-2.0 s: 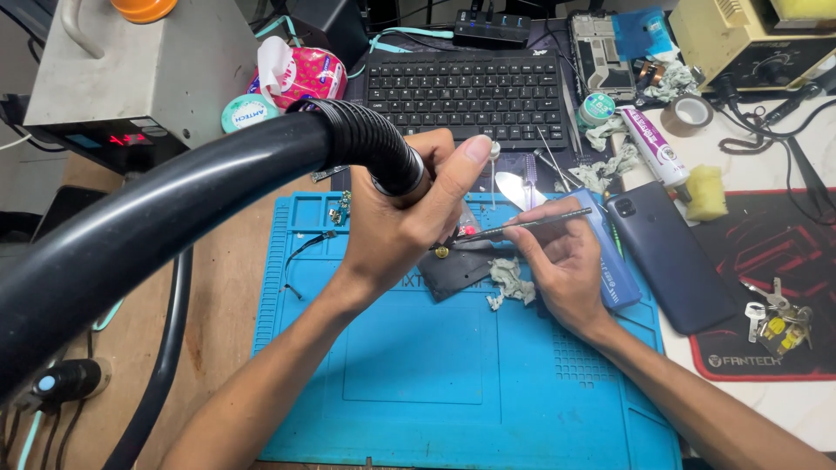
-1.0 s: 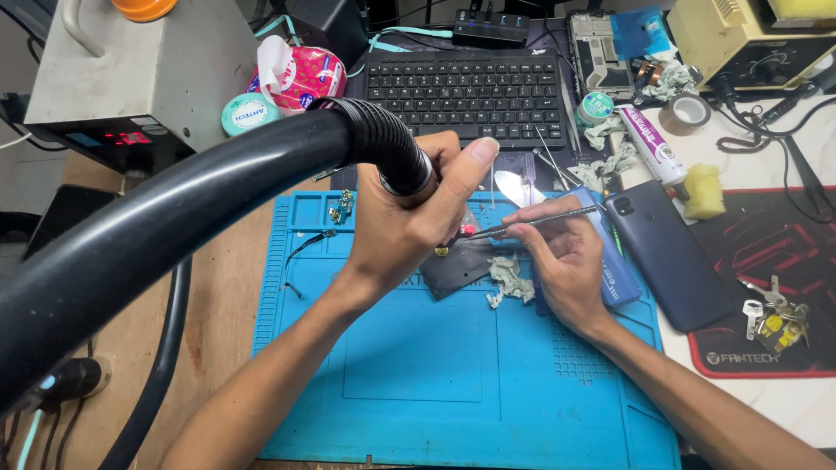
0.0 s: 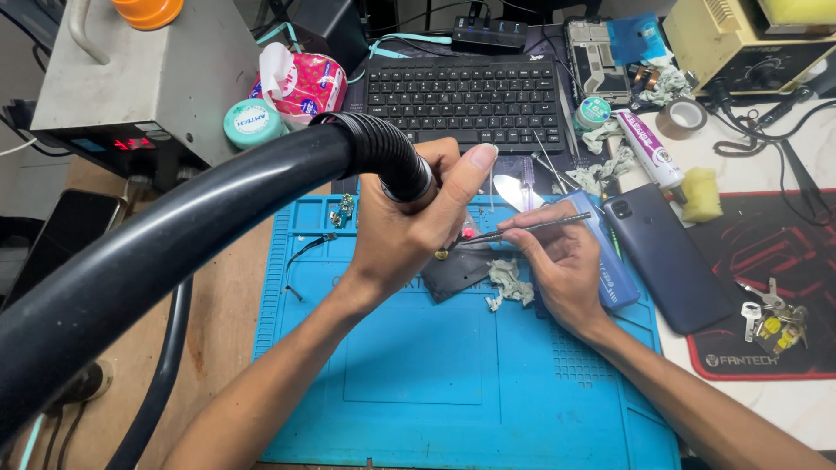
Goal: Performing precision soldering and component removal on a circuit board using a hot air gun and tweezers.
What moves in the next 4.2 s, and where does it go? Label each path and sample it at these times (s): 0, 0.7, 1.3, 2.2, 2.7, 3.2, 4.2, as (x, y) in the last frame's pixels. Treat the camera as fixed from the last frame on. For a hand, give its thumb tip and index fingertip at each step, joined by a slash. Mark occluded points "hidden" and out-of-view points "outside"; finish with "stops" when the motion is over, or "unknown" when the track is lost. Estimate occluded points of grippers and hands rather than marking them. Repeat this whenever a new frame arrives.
black hot air gun with hose: (410, 184) (412, 185) (412, 184) (403, 176) (407, 181) (388, 173) (370, 190)
left hand: (488, 154)/(435, 218) (490, 156)/(441, 217) (490, 154)/(439, 219) (484, 147)/(425, 209) (484, 152)/(429, 211) (469, 142)/(416, 207) (436, 146)/(421, 221)

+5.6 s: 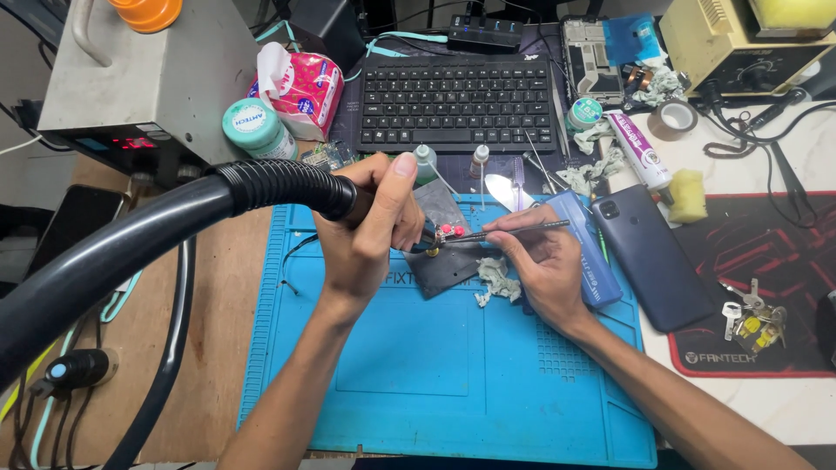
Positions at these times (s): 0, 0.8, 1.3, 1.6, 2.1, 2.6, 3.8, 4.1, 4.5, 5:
right hand: (495, 232)/(500, 225) (493, 232)/(500, 224) (494, 231)/(501, 226) (494, 231)/(501, 226) (510, 221)/(514, 215) (503, 220)/(506, 215) (495, 222)/(500, 216) stops

